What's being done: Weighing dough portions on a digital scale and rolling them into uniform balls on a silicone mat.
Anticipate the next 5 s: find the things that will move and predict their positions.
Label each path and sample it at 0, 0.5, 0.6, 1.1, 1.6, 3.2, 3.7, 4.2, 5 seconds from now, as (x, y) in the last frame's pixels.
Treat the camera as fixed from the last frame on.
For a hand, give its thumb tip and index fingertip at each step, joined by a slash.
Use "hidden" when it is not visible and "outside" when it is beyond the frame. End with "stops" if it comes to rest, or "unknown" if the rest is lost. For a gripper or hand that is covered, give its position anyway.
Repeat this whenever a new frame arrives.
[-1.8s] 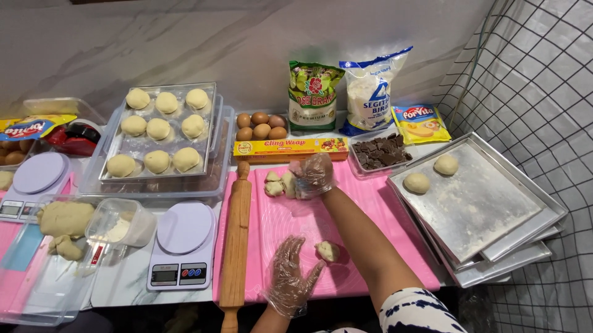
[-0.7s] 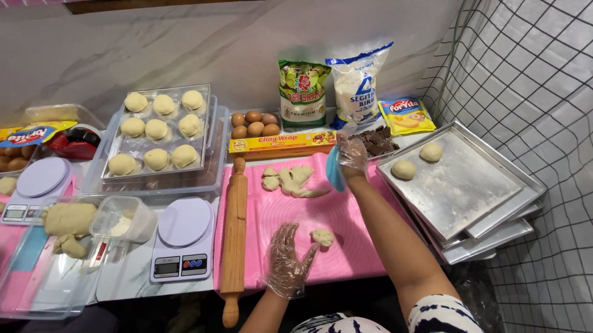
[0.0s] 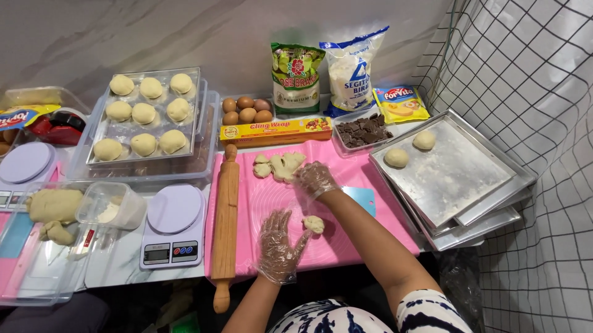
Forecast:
blue plastic dough scraper: (359, 200) (359, 200) (359, 200) (359, 200) (359, 200) (346, 201) (352, 200) stops
small round dough portion: (313, 224) (313, 224) (313, 224) (313, 224) (313, 224) (313, 224) hidden hidden (354, 230)
left hand: (309, 231)/(289, 211) (310, 232)/(290, 212) (309, 232)/(291, 212) (310, 231)/(291, 212) (310, 231)/(290, 212) (309, 233)/(290, 213) (301, 232)/(285, 213) (303, 232)/(288, 212) (297, 228)/(310, 213)
right hand: (296, 179)/(301, 185) (312, 192)/(308, 184) (307, 186)/(309, 187) (326, 200)/(296, 185) (328, 197)/(322, 194) (362, 195)/(345, 183) (301, 235)/(296, 221) (303, 217)/(303, 219) (358, 212)/(355, 217)

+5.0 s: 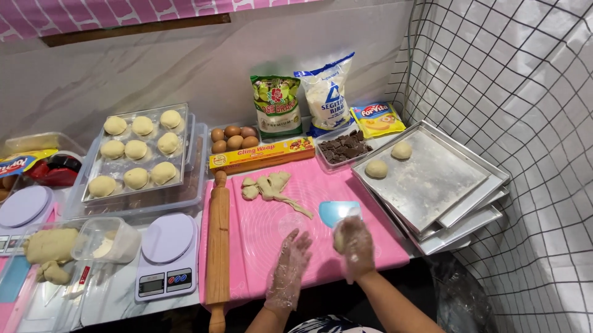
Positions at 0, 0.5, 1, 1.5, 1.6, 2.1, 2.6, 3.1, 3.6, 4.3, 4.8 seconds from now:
small round dough portion: (340, 240) (292, 272) (260, 274) hidden hidden hidden (163, 316) (101, 316) (112, 326) outside (149, 239)
left hand: (285, 243)/(298, 228) (282, 250)/(299, 239) (248, 249)/(261, 254) (179, 294)/(164, 278) (184, 300)/(171, 284) (190, 293)/(174, 279) (162, 288)/(160, 281) (94, 321)/(78, 306) (96, 313)/(96, 308) (67, 324)/(99, 330) (117, 240)/(134, 222)
right hand: (343, 222)/(340, 228) (309, 263)/(310, 231) (329, 235)/(330, 209) (328, 219)/(329, 212) (329, 219)/(330, 213) (328, 222)/(327, 217) (329, 232)/(334, 213) (327, 229)/(331, 215) (329, 231)/(337, 216) (331, 229)/(337, 217) (333, 221)/(328, 227)

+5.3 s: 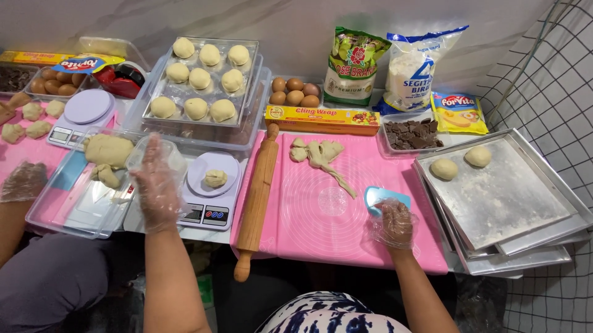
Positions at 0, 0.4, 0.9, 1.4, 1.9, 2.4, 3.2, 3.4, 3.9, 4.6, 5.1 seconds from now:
left hand: (129, 174)/(152, 136) (78, 240)/(95, 193) (108, 225)/(121, 186) (226, 199)/(210, 177) (290, 198)/(292, 187) (339, 195)/(347, 186) (341, 198)/(345, 195) (341, 198)/(344, 195) (339, 193)/(342, 176) (346, 202)/(347, 196) (345, 200)/(345, 197)
right hand: (374, 213)/(379, 204) (371, 215)/(382, 202) (372, 213)/(385, 204) (361, 206)/(364, 199) (337, 201)/(343, 200) (341, 199)/(348, 198) (338, 202)/(342, 205) (338, 204)/(343, 209) (356, 197)/(356, 196) (347, 199)/(349, 197) (344, 200)/(348, 199)

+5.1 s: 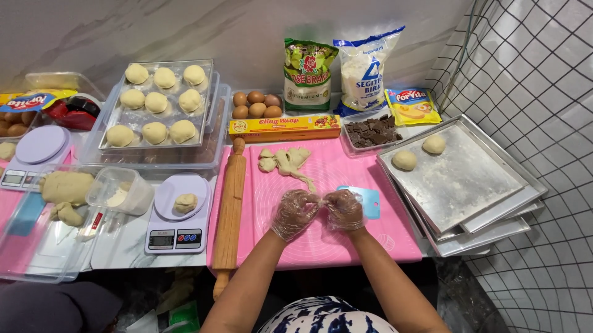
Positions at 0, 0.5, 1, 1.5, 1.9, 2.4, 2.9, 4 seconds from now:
small round dough portion: (185, 203) (185, 203) (185, 203) (185, 203) (185, 203) (185, 203) (185, 203) (174, 193)
left hand: (318, 203)/(318, 201) (306, 194)/(309, 193) (193, 203)/(193, 199) (199, 206)/(183, 203) (150, 190)/(144, 194) (93, 223)/(93, 226) (135, 210)/(125, 204) (183, 184)/(186, 187)
right hand: (317, 204)/(320, 202) (329, 208)/(324, 187) (329, 202)/(328, 187) (328, 204)/(326, 191) (329, 206)/(327, 196) (331, 202)/(329, 192) stops

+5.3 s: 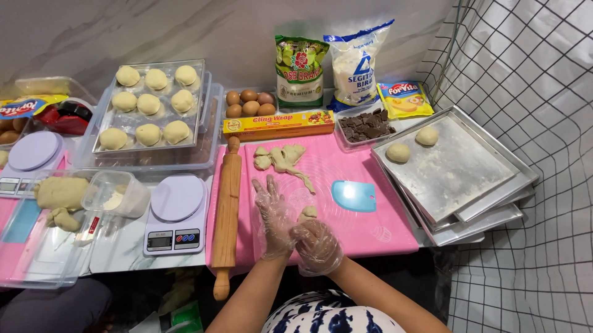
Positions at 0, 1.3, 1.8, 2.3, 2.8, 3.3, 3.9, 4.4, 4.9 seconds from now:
left hand: (257, 203)/(255, 178) (239, 194)/(271, 163) (353, 256)/(344, 224) (343, 264)/(355, 255) (346, 264)/(361, 260) (289, 224)/(287, 210) (270, 211)/(266, 198) stops
right hand: (283, 233)/(283, 226) (313, 266)/(315, 269) (369, 205)/(355, 174) (364, 200)/(373, 175) (393, 193)/(374, 178) (347, 179)/(348, 162) (294, 235)/(291, 208) (282, 239)/(282, 207) (302, 220)/(307, 202)

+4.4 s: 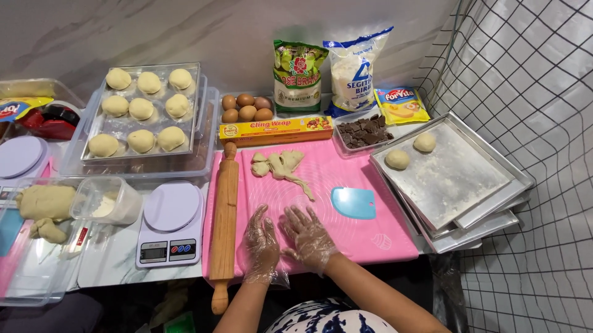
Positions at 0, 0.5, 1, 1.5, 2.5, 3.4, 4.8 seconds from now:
small round dough portion: hidden (315, 220) (336, 239) (324, 233) hidden hidden (322, 218)
right hand: (280, 248)/(279, 215) (299, 228)/(304, 209) (345, 231)/(312, 236) (331, 210)/(314, 208) (325, 268)/(318, 257) (288, 219)/(296, 191) (312, 224)/(312, 211)

